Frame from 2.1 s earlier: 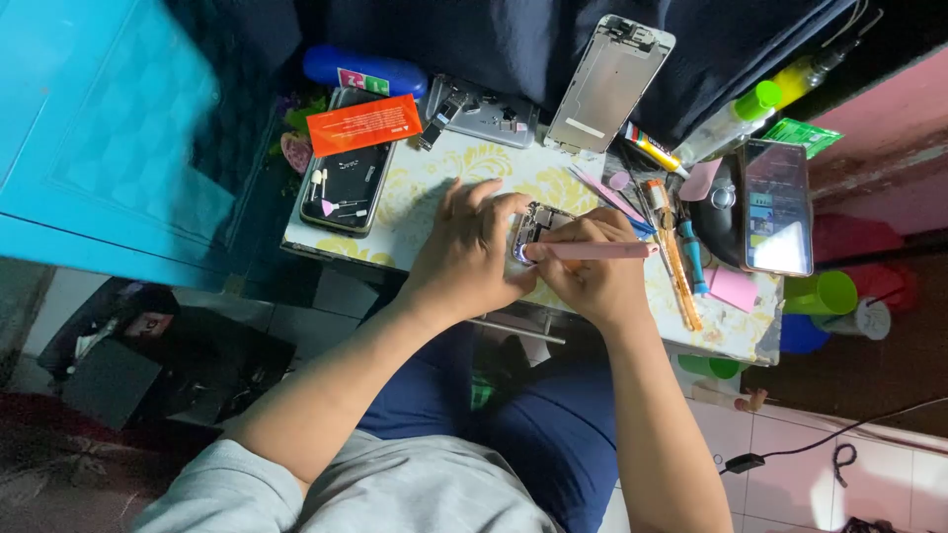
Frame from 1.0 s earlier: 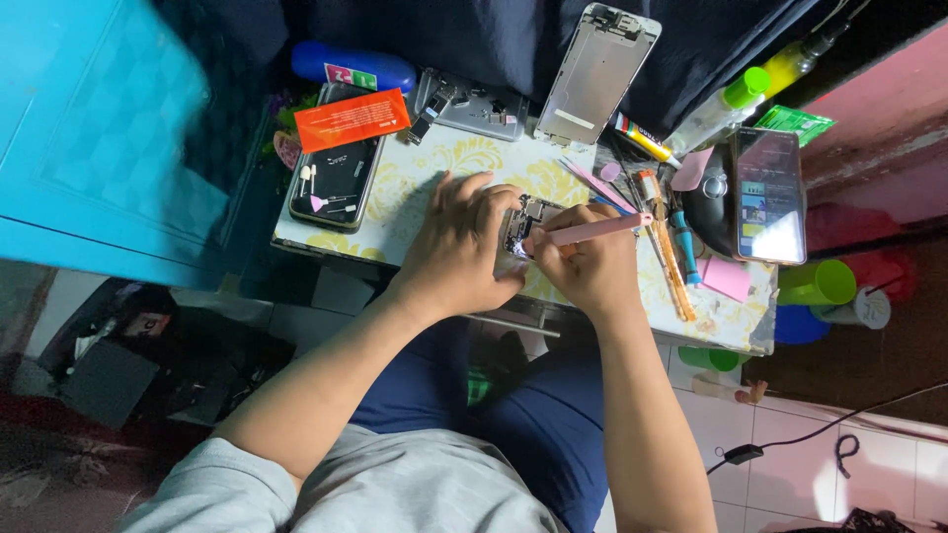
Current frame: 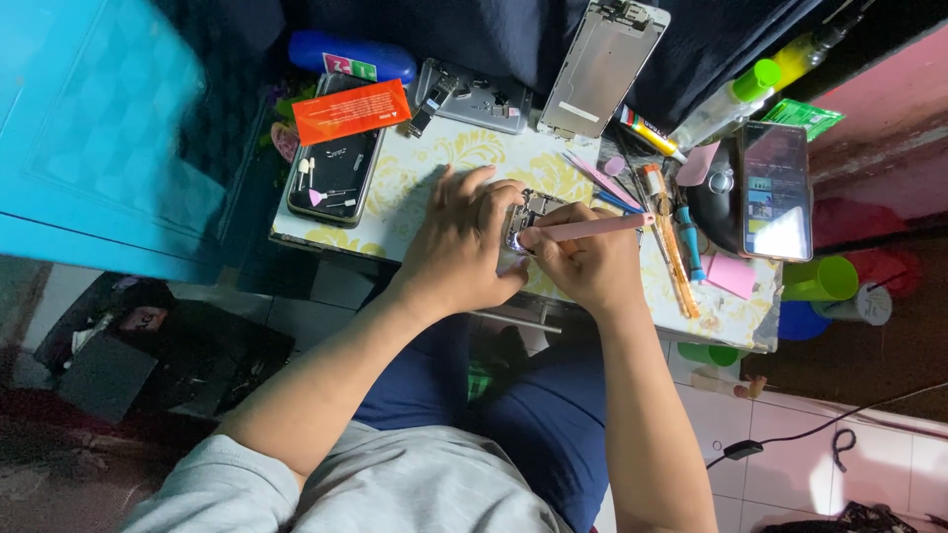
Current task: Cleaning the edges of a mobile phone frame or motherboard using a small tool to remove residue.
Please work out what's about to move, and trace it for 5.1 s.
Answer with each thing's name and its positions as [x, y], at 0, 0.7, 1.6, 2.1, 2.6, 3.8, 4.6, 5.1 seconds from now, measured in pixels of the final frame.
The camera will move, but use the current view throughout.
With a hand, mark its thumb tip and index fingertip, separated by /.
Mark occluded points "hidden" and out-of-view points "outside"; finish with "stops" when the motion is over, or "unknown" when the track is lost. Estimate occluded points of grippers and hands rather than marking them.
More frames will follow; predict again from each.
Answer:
pink pen-shaped rotary tool: [590, 228] [605, 214] [610, 211] [600, 226] [614, 221] [701, 241] [654, 307] [600, 225]
left hand: [525, 264]/[520, 206] [537, 262]/[519, 206] [541, 265]/[523, 207] [526, 266]/[518, 208] [523, 259]/[520, 207] [519, 264]/[527, 197] [519, 275]/[518, 217] [426, 379]/[432, 371]
right hand: [531, 232]/[533, 226] [553, 207]/[566, 204] [563, 196]/[577, 198] [539, 225]/[539, 219] [566, 230]/[571, 243] [654, 272]/[640, 239] [593, 337]/[612, 303] [622, 247]/[622, 224]

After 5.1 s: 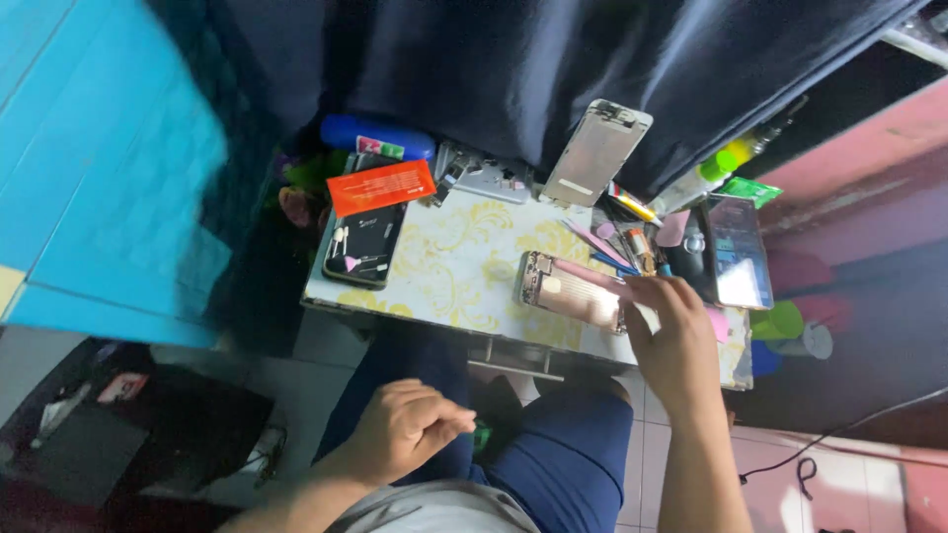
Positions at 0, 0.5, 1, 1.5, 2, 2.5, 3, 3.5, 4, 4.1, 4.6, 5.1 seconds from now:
open metal phone frame: [575, 293] [575, 293] [575, 293] [575, 293] [575, 293] [575, 293] [575, 293] [579, 294] [551, 296] stops
pink pen-shaped rotary tool: [607, 283] [744, 353] outside [813, 531] outside [692, 491] [635, 377] [676, 251] [681, 275] stops
small translucent tool cap: [606, 230] [606, 230] [628, 273] [658, 333] [705, 426] [552, 424] [559, 330] [654, 225] stops
left hand: [470, 430]/[470, 423] [537, 390]/[516, 393] [599, 224]/[599, 233] [604, 223]/[587, 232] [702, 432]/[692, 407] [564, 432]/[562, 411] [556, 408]/[552, 327] [546, 309]/[560, 243] [503, 280]/[546, 245] [509, 288]/[540, 255] [499, 304]/[526, 284] [499, 308]/[531, 283]
right hand: [628, 301]/[626, 282] [726, 373]/[752, 365] [689, 491]/[658, 458] [670, 473]/[657, 438] [661, 455]/[671, 417] [559, 447]/[570, 419] [582, 398]/[571, 354] [663, 275]/[669, 258] [597, 316]/[604, 306] [586, 326]/[598, 315] [619, 269]/[626, 256] [616, 276]/[625, 248]

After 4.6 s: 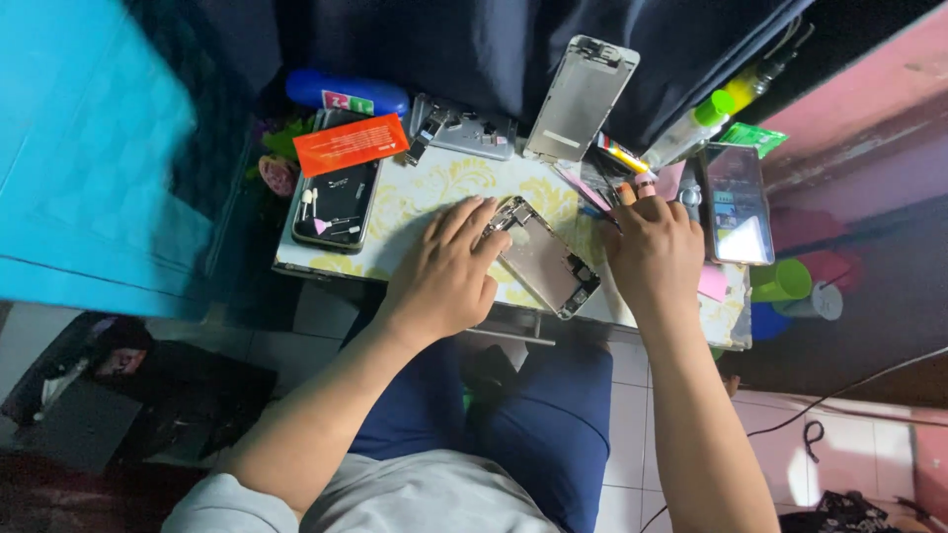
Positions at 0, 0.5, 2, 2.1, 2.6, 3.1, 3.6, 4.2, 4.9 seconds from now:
blue plastic pry tool: [597, 212] [602, 224] [556, 234] [554, 236] [575, 266] [543, 246] [542, 246] [535, 241] [533, 240]
left hand: [479, 266]/[507, 245] [481, 272]/[513, 244] [485, 270]/[515, 253] [486, 271]/[512, 253] [487, 272]/[516, 250] [502, 271]/[518, 248] stops
right hand: [610, 229]/[618, 214] [604, 234]/[612, 203] [559, 239]/[554, 232] [559, 240]/[554, 236] [562, 259]/[556, 249] [548, 252]/[550, 258] stops

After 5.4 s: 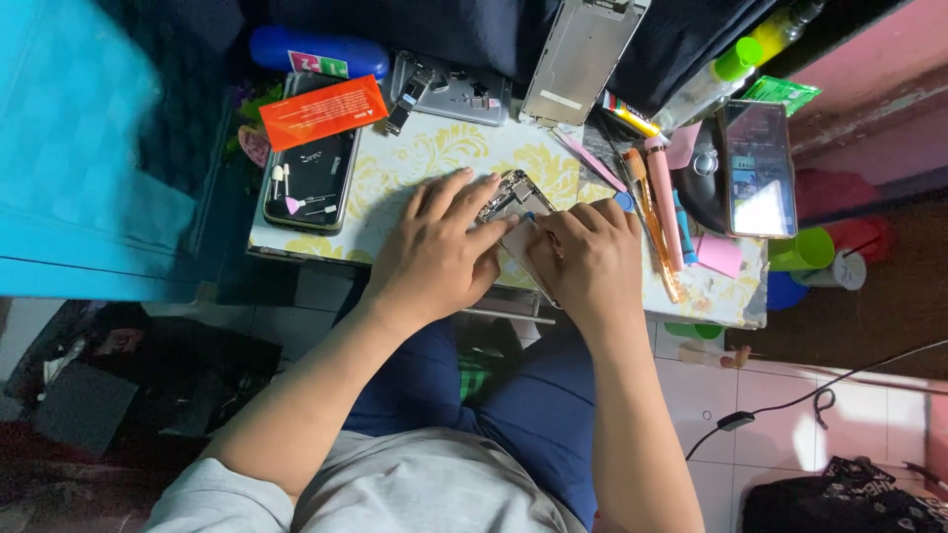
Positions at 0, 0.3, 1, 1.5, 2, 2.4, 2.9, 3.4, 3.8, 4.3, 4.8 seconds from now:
open metal phone frame: [524, 235] [525, 236] [527, 234] [525, 235] [524, 237] [529, 234] [532, 232] [550, 223] [556, 222] stops
blue plastic pry tool: [530, 219] [536, 220] [536, 229] [533, 230] [533, 231] [570, 249] [573, 253] [595, 262] [575, 252] [570, 256] [564, 263]
left hand: [493, 252]/[508, 229] [493, 253]/[510, 228] [494, 251]/[511, 227] [493, 252]/[512, 228] [493, 250]/[515, 224] [494, 249]/[513, 219] [500, 244]/[507, 205] [534, 217]/[529, 221] [518, 231]/[501, 243] [523, 233]/[493, 251] [532, 233]/[503, 248]
right hand: [538, 230]/[541, 227] [541, 235]/[543, 229] [538, 241]/[540, 239] [539, 241]/[540, 247] [537, 237]/[538, 236] [564, 242]/[559, 229] [570, 256]/[567, 247] [580, 255]/[585, 252] [556, 250]/[556, 243] [549, 245]/[550, 253] [543, 251]/[546, 260]

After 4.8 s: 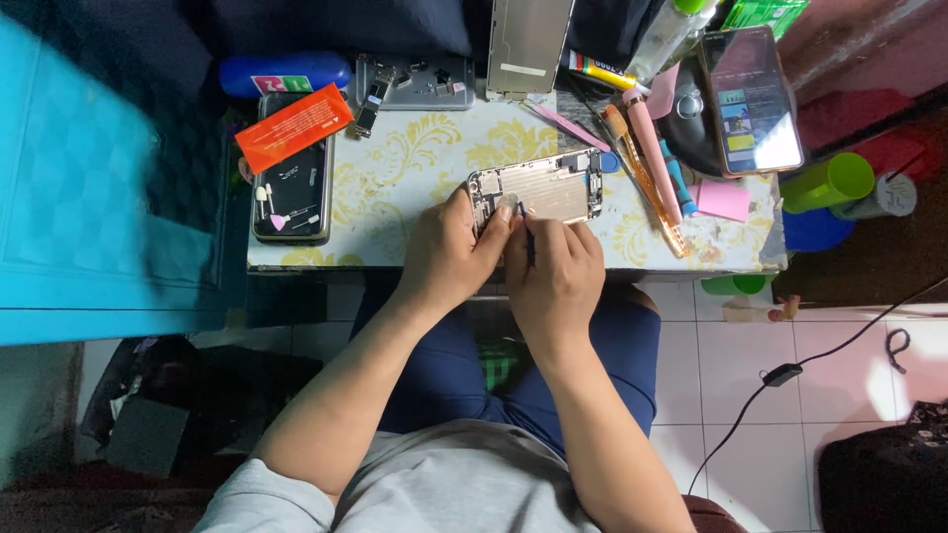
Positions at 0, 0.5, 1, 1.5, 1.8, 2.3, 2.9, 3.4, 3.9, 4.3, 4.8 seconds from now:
open metal phone frame: [535, 192] [533, 192] [534, 189] [528, 190] [508, 193] [489, 189] [492, 187] [500, 192] stops
blue plastic pry tool: [527, 232] [526, 231] [528, 221] [564, 222] [602, 200] [595, 207] stops
pink tweezers: [572, 127] [572, 127] [572, 127] [572, 127] [572, 127] [572, 127] [585, 132] [542, 215] [543, 217] [574, 194] [595, 140]
left hand: [504, 210]/[481, 230] [502, 204]/[487, 222] [498, 203]/[486, 223] [489, 209]/[482, 225] [474, 197]/[473, 207] [467, 190]/[451, 172] [470, 203]/[452, 168] stops
right hand: [520, 226]/[525, 234] [519, 220]/[520, 227] [523, 214]/[525, 221] [555, 207]/[550, 212] [598, 196]/[600, 194] [635, 153]/[630, 154] [584, 138]/[591, 126] [549, 216]/[552, 217] [546, 223]/[542, 217] [579, 205]/[575, 198] [640, 188]/[642, 184]

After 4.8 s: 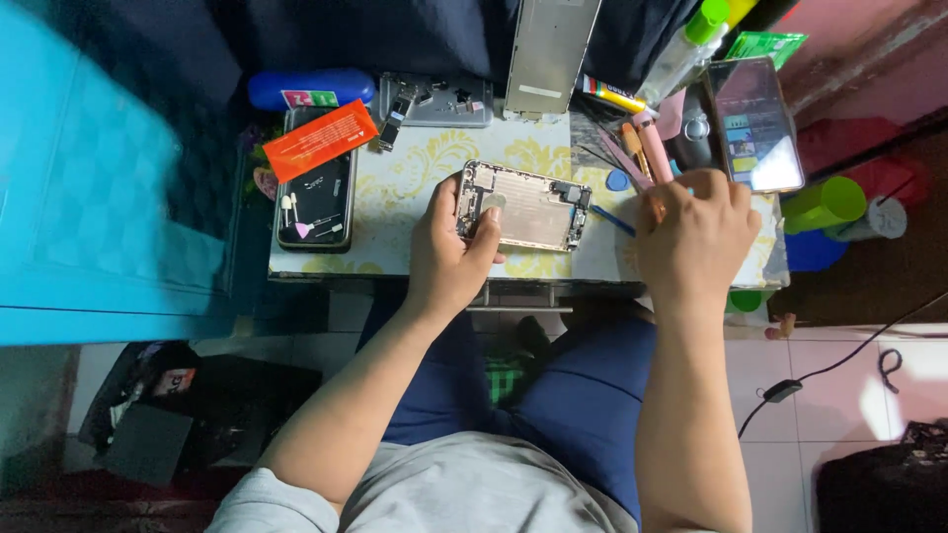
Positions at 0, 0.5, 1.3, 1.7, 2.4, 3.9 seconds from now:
open metal phone frame: [523, 209] [523, 208] [523, 209] [523, 207] [515, 215] [516, 231]
left hand: [494, 215]/[474, 179] [494, 217]/[476, 178] [494, 218]/[474, 179] [495, 218]/[475, 179] [497, 217]/[449, 161] [521, 382]/[538, 382]
right hand: [651, 206]/[653, 202] [651, 197]/[664, 202] [659, 216]/[682, 215] [650, 211]/[670, 221] [646, 181]/[661, 182] [576, 379]/[579, 424]

